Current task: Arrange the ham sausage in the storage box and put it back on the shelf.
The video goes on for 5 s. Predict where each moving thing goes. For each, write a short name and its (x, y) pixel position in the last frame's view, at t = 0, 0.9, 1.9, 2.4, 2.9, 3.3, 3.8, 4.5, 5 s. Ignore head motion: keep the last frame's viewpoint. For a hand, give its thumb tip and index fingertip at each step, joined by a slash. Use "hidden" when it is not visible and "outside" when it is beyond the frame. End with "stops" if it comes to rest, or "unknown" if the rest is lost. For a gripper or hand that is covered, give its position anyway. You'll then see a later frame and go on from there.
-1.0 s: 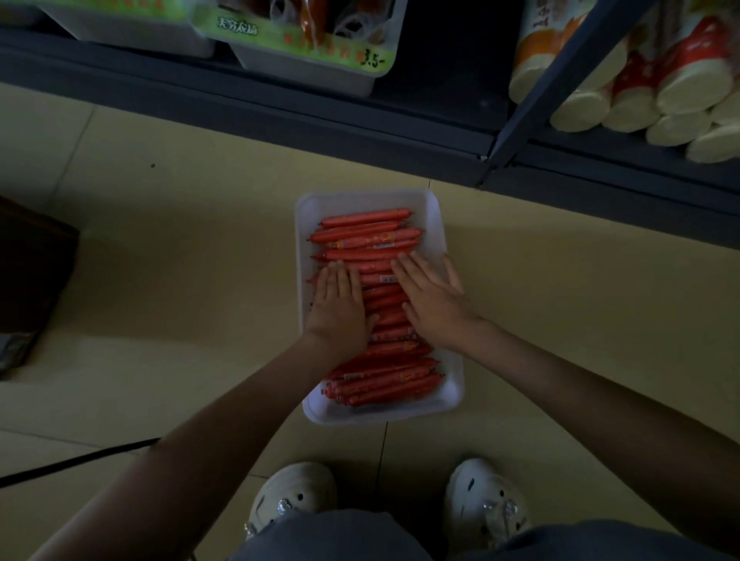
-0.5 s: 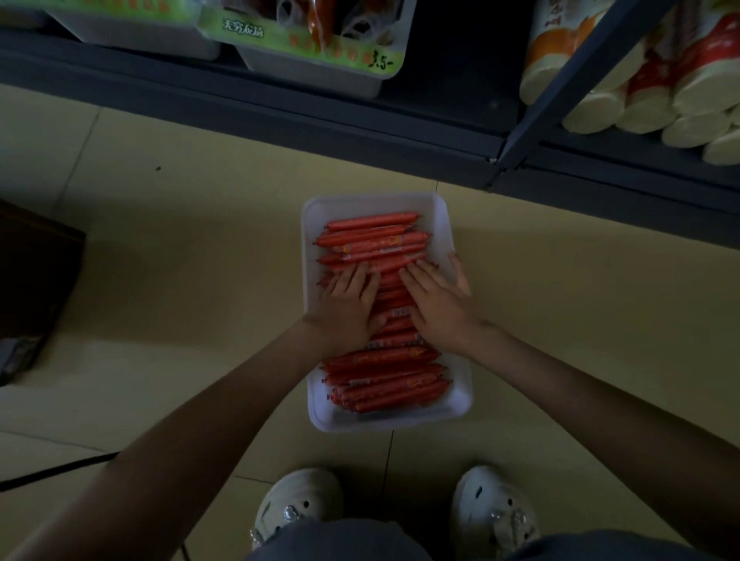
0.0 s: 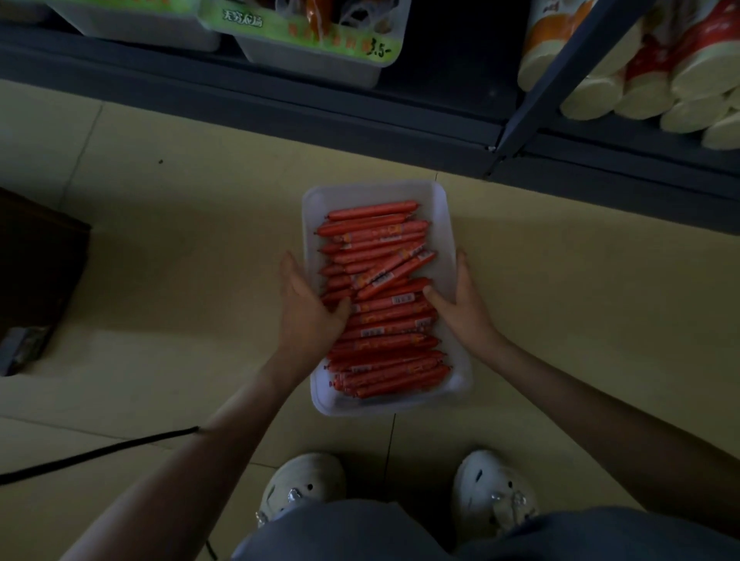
translucent white plastic storage box: (384, 298) (387, 212) hidden hidden hidden hidden hidden hidden hidden
bunch of red ham sausages: (380, 301) (381, 221) hidden hidden hidden hidden hidden hidden hidden
left hand: (354, 298)/(296, 256) (332, 204)/(273, 149) unknown
right hand: (424, 283)/(450, 246) (479, 165)/(490, 120) unknown

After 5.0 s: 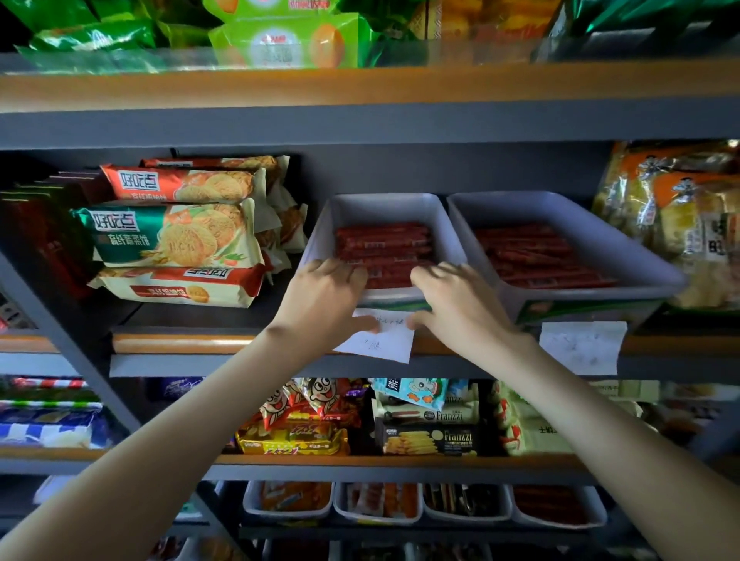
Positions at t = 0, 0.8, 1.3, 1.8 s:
left hand: (367, 336)/(343, 291) (409, 305)/(378, 296) (404, 293)/(380, 284) (399, 308)/(373, 296)
right hand: (408, 315)/(425, 296) (410, 319)/(421, 290) (441, 300)/(436, 289) (431, 311)/(422, 300)

